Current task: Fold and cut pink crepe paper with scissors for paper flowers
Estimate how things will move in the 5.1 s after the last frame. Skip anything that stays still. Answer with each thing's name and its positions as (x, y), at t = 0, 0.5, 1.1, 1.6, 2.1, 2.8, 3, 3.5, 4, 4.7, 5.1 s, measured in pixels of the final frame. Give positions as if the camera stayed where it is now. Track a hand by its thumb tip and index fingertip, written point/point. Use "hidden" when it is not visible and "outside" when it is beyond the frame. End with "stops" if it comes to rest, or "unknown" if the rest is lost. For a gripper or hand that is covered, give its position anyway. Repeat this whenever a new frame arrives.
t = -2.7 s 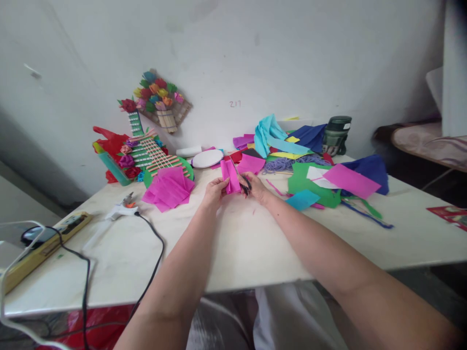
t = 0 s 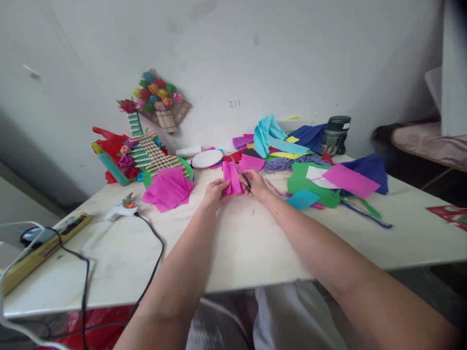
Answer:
black-handled scissors: (244, 178) (248, 173) (252, 185) (266, 181) stops
left hand: (232, 181)/(228, 184) (228, 180)/(223, 184) (224, 178)/(221, 181) (229, 180)/(227, 184) (236, 184)/(233, 188) (237, 184)/(234, 188) (236, 183)/(234, 187) (237, 182)/(234, 178) (227, 182)/(224, 175) stops
right hand: (237, 176)/(242, 174) (243, 175)/(247, 175) (252, 186)/(256, 181) (248, 171)/(248, 178) (245, 171)/(244, 177) (245, 178)/(247, 173) (243, 175)/(244, 178) (239, 179)/(246, 184) stops

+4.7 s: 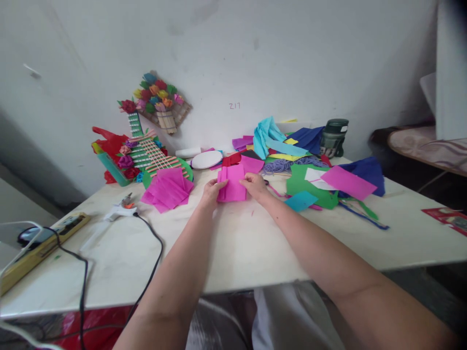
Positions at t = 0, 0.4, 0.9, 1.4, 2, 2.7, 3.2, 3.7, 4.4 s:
pink rectangular paper template: (235, 183) (237, 184) (235, 182) (233, 180) (242, 173) (248, 174) (247, 174) (246, 184) (244, 199)
small pink crepe paper piece: (223, 183) (223, 184) (223, 181) (221, 178) (221, 182) (174, 178) (170, 183) (169, 188) (169, 188)
left hand: (228, 180)/(225, 179) (226, 180)/(224, 179) (229, 186)/(227, 181) (223, 176)/(220, 184) (215, 173)/(214, 181) (172, 175)/(175, 178) (167, 180)/(146, 180) (224, 186)/(223, 183) (224, 191)/(227, 191)
right hand: (241, 181)/(246, 185) (241, 181)/(246, 185) (242, 181)/(247, 184) (240, 180)/(245, 183) (247, 174)/(251, 178) (251, 176)/(253, 179) (251, 176)/(254, 179) unknown

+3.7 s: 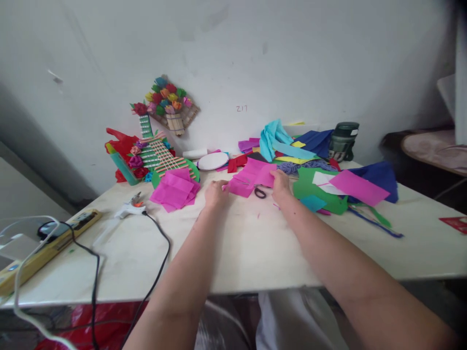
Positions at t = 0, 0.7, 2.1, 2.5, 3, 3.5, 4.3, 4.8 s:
black-handled scissors: (258, 190) (258, 190) (257, 175) (254, 179) (256, 185) (263, 183) (281, 188) (281, 188)
pink rectangular paper template: (252, 186) (250, 201) (244, 215) stops
long pink crepe paper strip: (243, 183) (243, 183) (244, 172) (245, 177) (247, 177) (248, 177) (247, 180) (248, 182)

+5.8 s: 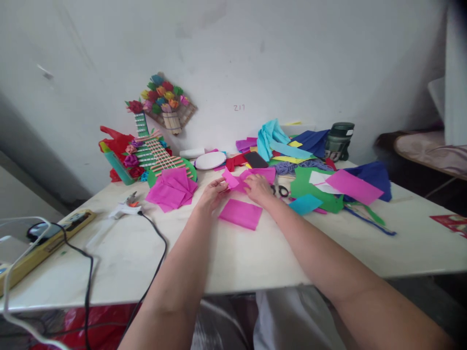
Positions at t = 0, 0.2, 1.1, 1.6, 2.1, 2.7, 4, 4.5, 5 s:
pink rectangular paper template: (241, 214) (241, 214) (241, 214) (240, 216) (240, 194) (239, 189) (237, 192) (234, 189) (234, 189)
long pink crepe paper strip: (247, 179) (249, 177) (245, 181) (244, 182) (253, 176) (257, 176) stops
left hand: (228, 185)/(226, 178) (230, 186)/(229, 178) (224, 182)/(224, 180) (220, 186)/(219, 181) (225, 186)/(227, 179) (227, 189)/(230, 179) (233, 188)/(231, 185) stops
right hand: (246, 187)/(244, 182) (237, 188)/(232, 180) (236, 193)/(240, 194) (237, 205)/(240, 205) (241, 183)/(245, 181) (240, 182)/(239, 177) (228, 196)/(230, 179) (240, 188)/(237, 176) (241, 187)/(239, 186)

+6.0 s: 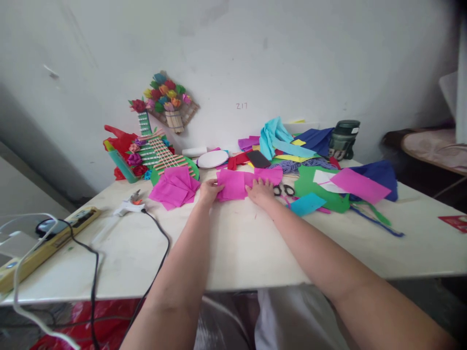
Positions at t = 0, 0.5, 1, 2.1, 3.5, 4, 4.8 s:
right hand: (247, 187)/(253, 181) (246, 181)/(247, 177) (247, 179)/(249, 184) (247, 182)/(253, 187) (249, 184)/(242, 179) (244, 185)/(240, 179) (228, 201)/(222, 186)

